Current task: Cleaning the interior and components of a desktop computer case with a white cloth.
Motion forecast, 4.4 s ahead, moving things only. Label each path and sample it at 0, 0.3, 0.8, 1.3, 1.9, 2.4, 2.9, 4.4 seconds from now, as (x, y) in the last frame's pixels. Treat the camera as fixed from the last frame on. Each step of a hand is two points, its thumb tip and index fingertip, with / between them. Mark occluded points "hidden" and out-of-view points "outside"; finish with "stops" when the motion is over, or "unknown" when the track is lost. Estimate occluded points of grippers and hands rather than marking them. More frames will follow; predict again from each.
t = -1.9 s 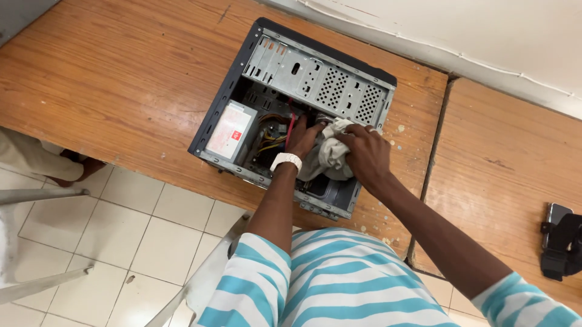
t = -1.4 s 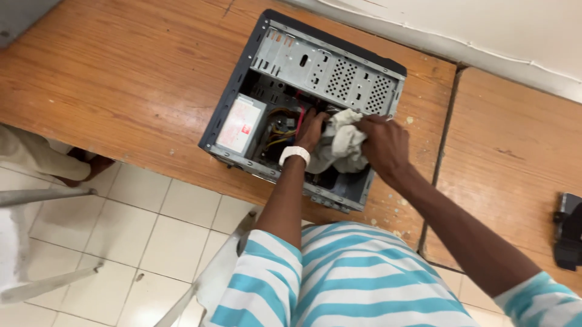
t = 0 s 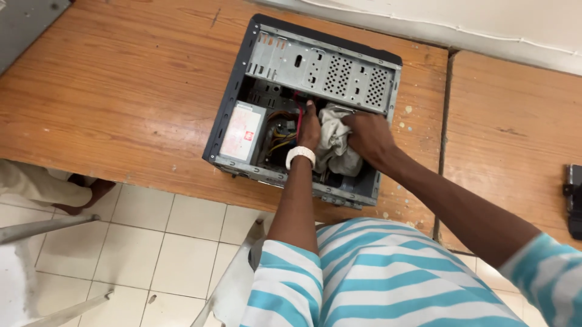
white cloth: (336, 141) (330, 133) (332, 128) (324, 137) (324, 153) (328, 158) (339, 126) (338, 143)
left hand: (310, 101)/(313, 109) (309, 101)/(319, 108) (306, 100)/(324, 101) (302, 99)/(306, 99) (304, 98)/(311, 96) (305, 96)/(309, 98) (320, 101)/(322, 103) (316, 106)/(314, 108)
right hand: (356, 132)/(346, 123) (348, 124)/(337, 112) (345, 128)/(332, 110) (335, 136)/(327, 109) (329, 135)/(327, 117) (331, 139)/(329, 131) (354, 128)/(344, 105) (359, 142)/(339, 130)

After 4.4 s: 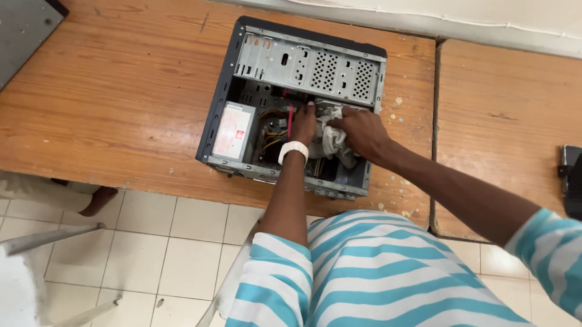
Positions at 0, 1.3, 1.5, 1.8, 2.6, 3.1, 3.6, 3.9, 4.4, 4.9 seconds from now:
white cloth: (331, 138) (328, 162) (317, 171) (318, 170) (321, 168) (296, 175) (310, 155) (311, 165) (317, 160) (310, 160)
bundle of red, yellow and black cables: (288, 124) (296, 127) (294, 130) (298, 135) (292, 127) (295, 134) (290, 126) (291, 133) stops
left hand: (309, 102)/(308, 104) (301, 133)/(300, 126) (300, 138)/(298, 130) (302, 141)/(299, 134) (298, 125)/(294, 118) (296, 132)/(294, 142) (288, 120)/(297, 129) (286, 121)/(294, 131) (288, 124)/(296, 133) (290, 128)/(295, 136)
right hand: (352, 136)/(331, 126) (322, 185)/(317, 173) (334, 177)/(316, 170) (326, 179)/(321, 169) (327, 181)/(316, 176) (293, 195)/(296, 189) (316, 161)/(310, 139) (296, 192)/(288, 187) (293, 185)/(288, 185) (311, 189)/(294, 184)

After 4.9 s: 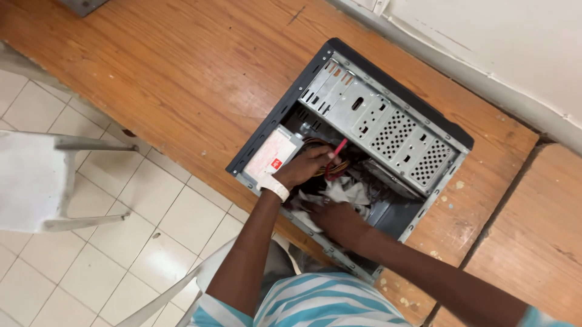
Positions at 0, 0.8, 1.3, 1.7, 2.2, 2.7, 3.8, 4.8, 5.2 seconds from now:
white cloth: (338, 197) (348, 203) (346, 207) (343, 216) (350, 212) (338, 206) (350, 200) (331, 197) (331, 201)
bundle of red, yellow and black cables: (332, 162) (332, 164) (331, 162) (327, 159) (341, 158) (343, 164) (339, 153) stops
left hand: (332, 157)/(334, 165) (329, 181)/(331, 154) (336, 166)/(337, 153) (330, 163)/(325, 144) (357, 159)/(350, 168) (340, 156)/(338, 142) (341, 153)/(332, 143) stops
right hand: (326, 228)/(312, 214) (336, 239)/(327, 195) (350, 222)/(355, 210) (356, 234)/(350, 217) (360, 219)/(367, 214) (341, 213)/(342, 206) (332, 207)/(333, 196) (321, 221)/(326, 192) (324, 209)/(334, 204)

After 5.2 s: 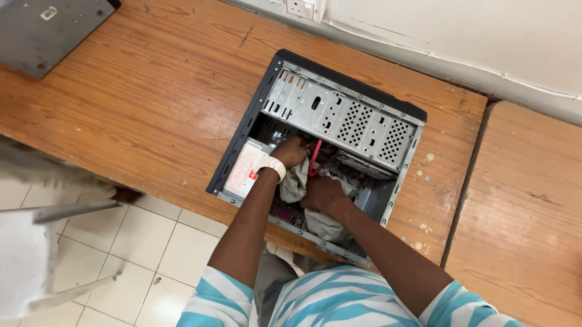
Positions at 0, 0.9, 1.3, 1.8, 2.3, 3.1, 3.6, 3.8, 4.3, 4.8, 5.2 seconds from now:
white cloth: (311, 200) (325, 205) (321, 197) (317, 196) (312, 208) (313, 204) (317, 200) (311, 205) (317, 195) (319, 187) (300, 199)
bundle of red, yellow and black cables: (312, 154) (315, 154) (313, 156) (312, 156) (308, 156) (311, 155) (311, 155) (310, 156) (306, 156) (299, 155) (304, 155)
left hand: (308, 152)/(304, 149) (308, 155)/(305, 150) (309, 154)/(306, 150) (308, 155)/(306, 151) (304, 154)/(305, 151) (308, 156)/(305, 150) (305, 159)/(308, 152) (303, 162)/(304, 153) (300, 163)/(300, 155) (294, 158)/(294, 155) (285, 146)/(297, 153)
right hand: (306, 208)/(315, 202) (324, 224)/(335, 218) (318, 222)/(316, 203) (318, 223)/(308, 209) (302, 205)/(298, 184) (304, 213)/(291, 203) (309, 220)/(303, 216) (309, 213)/(301, 208) (312, 214)/(303, 200) (324, 182)/(326, 162) (311, 204)/(303, 180)

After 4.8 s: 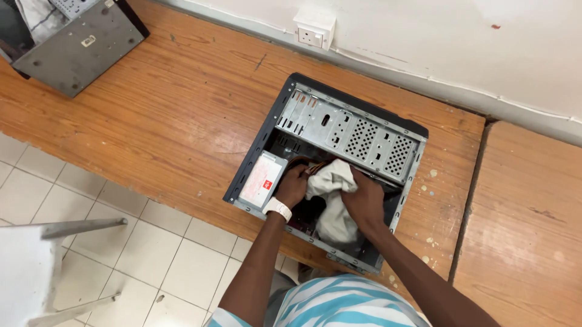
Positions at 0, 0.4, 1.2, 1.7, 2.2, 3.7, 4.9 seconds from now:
white cloth: (333, 198) (315, 209) (365, 210) (355, 211) (385, 201) (408, 189) (402, 213)
bundle of red, yellow and black cables: (312, 169) (316, 169) (326, 175) (317, 173) (324, 183) stops
left hand: (308, 171)/(308, 169) (300, 160)/(310, 167) (355, 179)/(355, 176) (342, 182)/(346, 172) (364, 176)/(382, 182) (386, 163)/(377, 123) (387, 163)/(376, 123)
right hand: (338, 193)/(340, 174) (325, 214)/(317, 191) (382, 221)/(371, 195) (373, 213)/(366, 201) (390, 223)/(405, 176) (418, 143)/(431, 139) (401, 214)/(420, 193)

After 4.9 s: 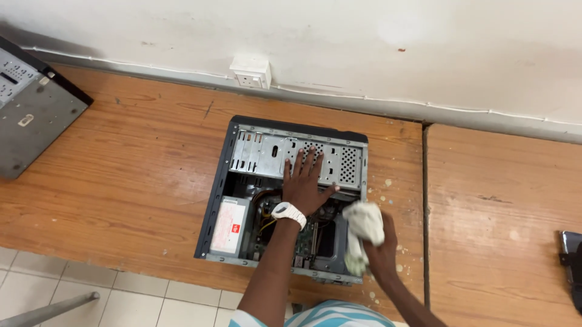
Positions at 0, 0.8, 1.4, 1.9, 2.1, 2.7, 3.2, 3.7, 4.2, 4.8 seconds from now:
white cloth: (362, 232) (359, 206) (361, 199) (353, 258) (341, 261) (327, 281) (251, 264) (312, 277) (241, 272) (257, 272)
left hand: (338, 188)/(321, 152) (318, 199)/(318, 162) (302, 214)/(310, 179) (227, 208)/(210, 190) (222, 210)/(209, 192) (223, 209)/(211, 189) (225, 207)/(213, 188) (224, 208)/(215, 187) (217, 205)/(217, 188) (216, 206)/(217, 189)
right hand: (361, 232)/(373, 209) (360, 210)/(371, 193) (363, 204)/(369, 186) (352, 265)/(365, 242) (340, 277)/(345, 251) (342, 287)/(328, 272) (266, 271)/(252, 255) (321, 286)/(309, 268) (257, 276)/(241, 261) (267, 277)/(256, 262)

